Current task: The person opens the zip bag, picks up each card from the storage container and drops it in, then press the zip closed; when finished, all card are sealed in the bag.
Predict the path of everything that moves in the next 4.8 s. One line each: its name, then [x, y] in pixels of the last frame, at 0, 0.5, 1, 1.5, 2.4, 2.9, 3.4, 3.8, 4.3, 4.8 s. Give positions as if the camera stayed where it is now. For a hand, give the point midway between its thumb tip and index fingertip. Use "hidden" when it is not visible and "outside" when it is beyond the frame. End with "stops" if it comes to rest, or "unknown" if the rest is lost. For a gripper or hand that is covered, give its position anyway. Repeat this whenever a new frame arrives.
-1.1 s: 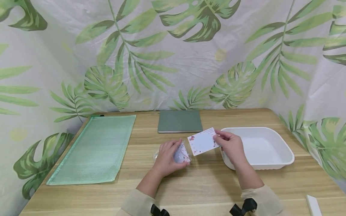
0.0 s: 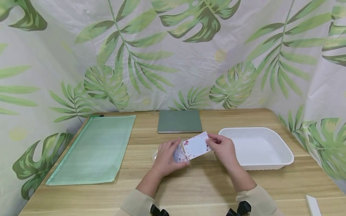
white floral card: [196, 146] [193, 148] [185, 151] [180, 154] [178, 155] [178, 159] [185, 160] [188, 161] stops
small clear zip bag: [177, 154] [177, 154] [177, 154] [178, 154] [177, 153] [178, 155] [185, 157] stops
left hand: [178, 150] [178, 150] [178, 150] [178, 150] [177, 148] [172, 139] stops
right hand: [200, 138] [198, 139] [187, 144] [179, 149] [178, 154] [185, 147] [188, 141] [189, 138] [178, 139] [174, 143]

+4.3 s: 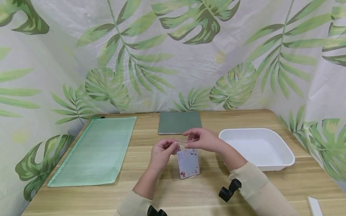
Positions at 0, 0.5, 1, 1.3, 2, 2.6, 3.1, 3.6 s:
right hand: [178, 140] [175, 144] [180, 145] [186, 144] [193, 142] [186, 139] stops

